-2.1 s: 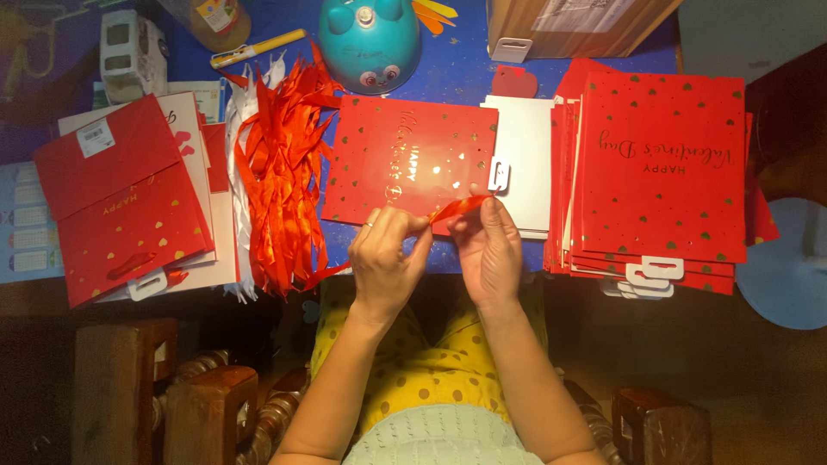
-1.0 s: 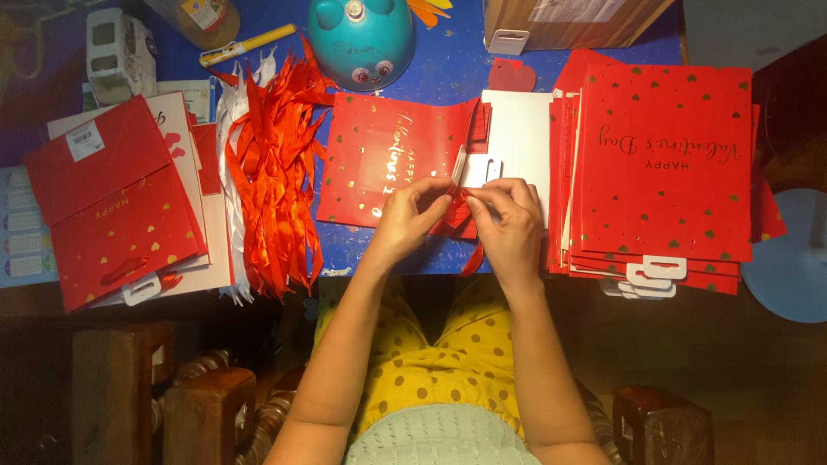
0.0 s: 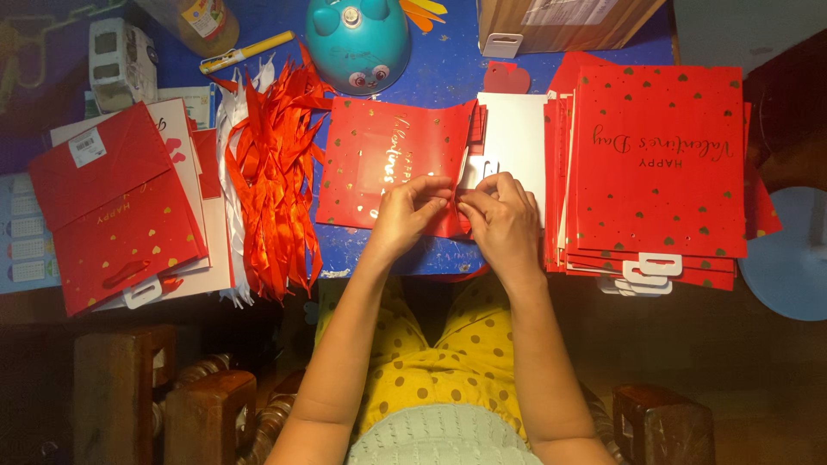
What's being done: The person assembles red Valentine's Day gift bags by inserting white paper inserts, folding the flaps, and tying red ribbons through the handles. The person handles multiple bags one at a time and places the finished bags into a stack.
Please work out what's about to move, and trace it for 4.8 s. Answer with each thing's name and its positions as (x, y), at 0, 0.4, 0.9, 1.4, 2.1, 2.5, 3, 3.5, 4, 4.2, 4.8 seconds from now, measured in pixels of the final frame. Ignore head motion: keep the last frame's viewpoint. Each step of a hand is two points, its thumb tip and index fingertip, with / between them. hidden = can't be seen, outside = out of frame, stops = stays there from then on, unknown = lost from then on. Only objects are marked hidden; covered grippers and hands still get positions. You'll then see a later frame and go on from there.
red satin ribbon: (476, 273) (475, 272) (474, 264) (432, 179) (446, 195) (448, 195) (441, 192) (443, 191) (443, 178) (447, 177) (496, 153)
left hand: (443, 200)/(447, 181) (445, 200)/(450, 184) (448, 195)/(447, 193) (372, 159)/(371, 157) (441, 127)/(444, 119) (454, 146)/(454, 129) (453, 147)/(445, 133) (458, 135)/(446, 127) (444, 138)/(443, 140) (448, 142)/(448, 141) (453, 189)/(442, 153)
right hand: (460, 205)/(464, 199) (460, 205)/(463, 200) (472, 184)/(474, 189) (468, 195)/(478, 159) (485, 195)/(477, 174) (487, 153)/(482, 136) (475, 154)/(468, 135) (476, 162)/(466, 142) (499, 144)/(496, 147) (518, 138)/(512, 135) (519, 151)/(512, 143)

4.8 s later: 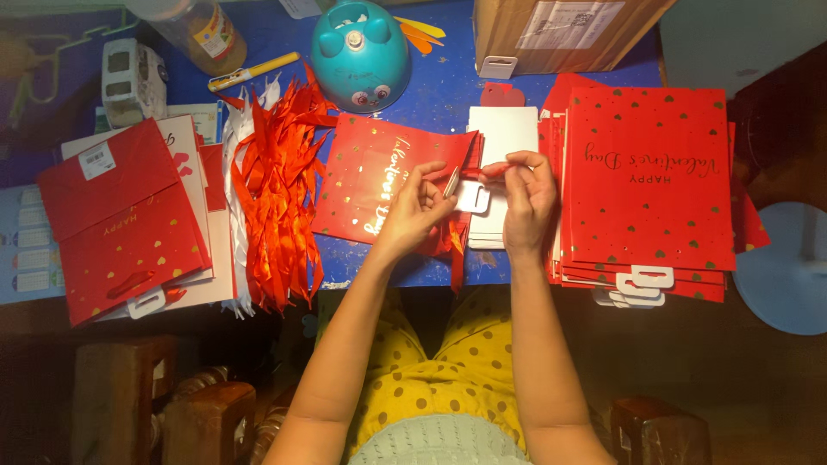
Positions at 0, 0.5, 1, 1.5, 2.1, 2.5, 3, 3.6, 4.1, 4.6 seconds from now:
red Valentine's gift bag: (392, 182) (390, 176) (390, 176) (378, 194) (397, 201) (401, 205) (396, 202) (441, 182) (182, 196) (108, 231)
red satin ribbon: (492, 169) (445, 178) (442, 185) (430, 193) (446, 202) (460, 221) (450, 228) (472, 251) (208, 271) (142, 269)
left hand: (451, 204)/(441, 169) (439, 209)/(443, 173) (437, 220)/(442, 181) (431, 216)/(435, 190) (436, 237)/(444, 202) (459, 294)/(438, 217) (415, 280)/(422, 264) (437, 326)/(408, 261) (155, 398)/(122, 341) (155, 323)/(150, 285)
right hand: (514, 168)/(508, 160) (451, 236)/(450, 241) (450, 202)/(448, 201) (461, 217)/(455, 182) (444, 237)/(433, 227) (479, 238)/(490, 220) (472, 231)/(493, 197) (453, 280)/(506, 223) (140, 400)/(55, 359) (138, 380)/(91, 342)

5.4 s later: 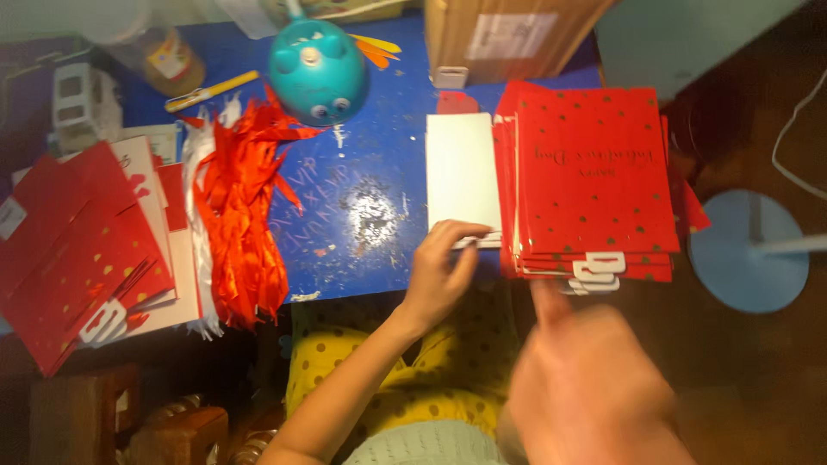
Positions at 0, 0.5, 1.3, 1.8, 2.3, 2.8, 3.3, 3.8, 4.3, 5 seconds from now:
red Valentine's gift bag: (596, 169) (593, 168) (508, 150) (397, 188) (375, 176) (386, 168) (353, 167) (404, 196) (343, 154) (294, 172)
left hand: (474, 243)/(483, 231) (580, 253)/(586, 212) (424, 179)/(427, 158) (325, 201)/(324, 180) (306, 235)/(298, 218) (356, 231)/(268, 158) (394, 160)/(393, 139) (321, 171)/(267, 158) (248, 154)/(243, 111) (456, 242)/(437, 197)

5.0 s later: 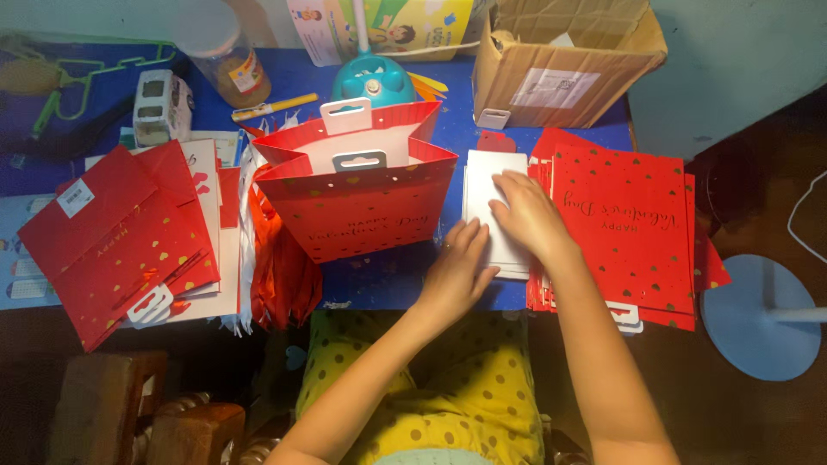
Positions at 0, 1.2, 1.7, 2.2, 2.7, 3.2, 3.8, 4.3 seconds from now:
red Valentine's gift bag: (358, 187) (358, 187) (358, 187) (372, 194) (371, 188) (396, 223) (383, 191) (381, 219)
white paper insert: (495, 207) (500, 208) (507, 181) (505, 93) (360, 169) hidden hidden hidden
left hand: (497, 268)/(485, 224) (526, 260)/(505, 214) (492, 233)/(506, 210) (289, 143)/(289, 116) (281, 198)/(275, 211) (314, 246)/(283, 188) (312, 272)/(301, 209) (295, 276)/(289, 218)
right hand: (495, 204)/(498, 178) (498, 173)/(497, 158) (537, 173)/(574, 123) (493, 119)/(509, 116) (420, 157)/(407, 148) (376, 263)/(391, 251) (310, 214)/(326, 206) (289, 238)/(302, 226)

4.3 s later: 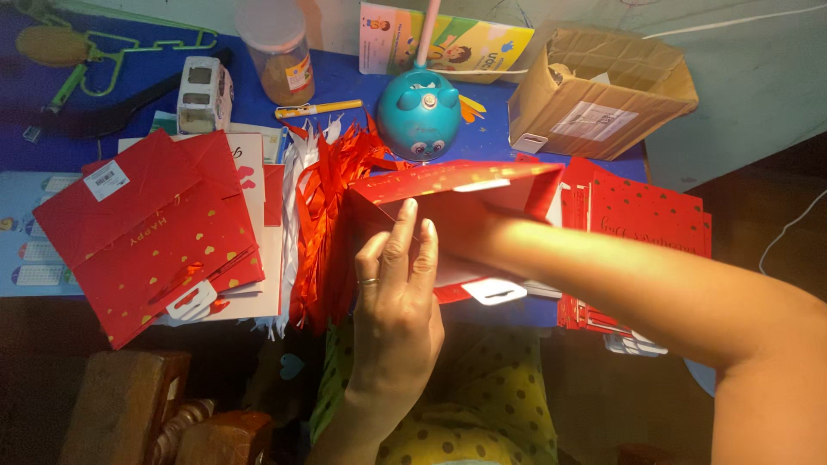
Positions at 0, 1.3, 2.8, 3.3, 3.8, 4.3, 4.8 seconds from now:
red Valentine's gift bag: (455, 230) (464, 186) (454, 251) (448, 264) (447, 259) stops
left hand: (415, 282)/(427, 224) (466, 248)/(382, 154) (430, 212)/(415, 168) (414, 214)/(422, 197) (392, 231)/(417, 207) (402, 221)/(393, 200) (441, 244)/(419, 213)
right hand: (395, 242)/(401, 231) (544, 228)/(581, 155) (507, 218)/(516, 181) (514, 237)/(500, 211) (512, 239)/(498, 211) (454, 262)/(454, 236) (447, 265)/(450, 233)

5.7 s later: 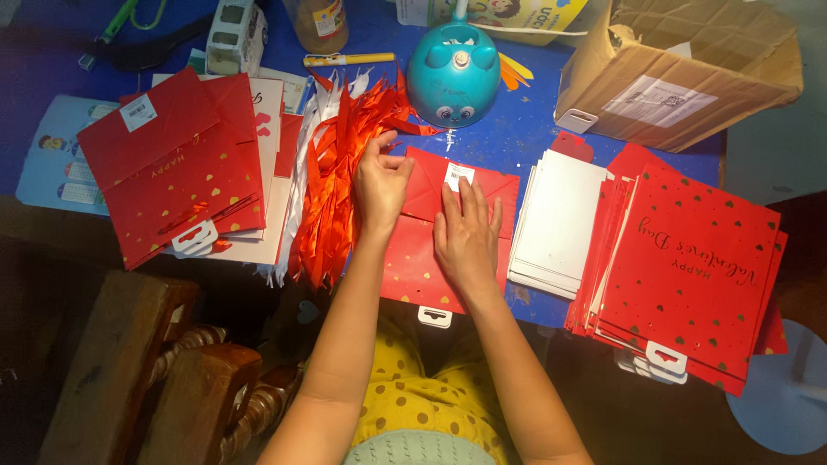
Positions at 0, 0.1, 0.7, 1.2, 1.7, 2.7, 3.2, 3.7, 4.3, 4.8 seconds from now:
red satin ribbon: hidden hidden hidden hidden hidden (375, 114) (466, 195) (522, 257) (570, 360) (463, 287)
left hand: (412, 158)/(392, 131) (412, 158)/(388, 131) (419, 156)/(387, 127) (434, 155)/(416, 159) (428, 157)/(417, 162) (397, 129)/(394, 109) (445, 204)/(445, 194) (445, 262)/(457, 246) (411, 296)/(413, 268) (427, 261)/(425, 259)
right hand: (439, 215)/(449, 186) (439, 215)/(449, 187) (437, 218)/(449, 186) (440, 221)/(452, 188) (439, 220)/(449, 188) (438, 223)/(447, 192) (481, 198)/(475, 175) (618, 263)/(598, 248) (627, 330)/(619, 318) (466, 287)/(468, 286)

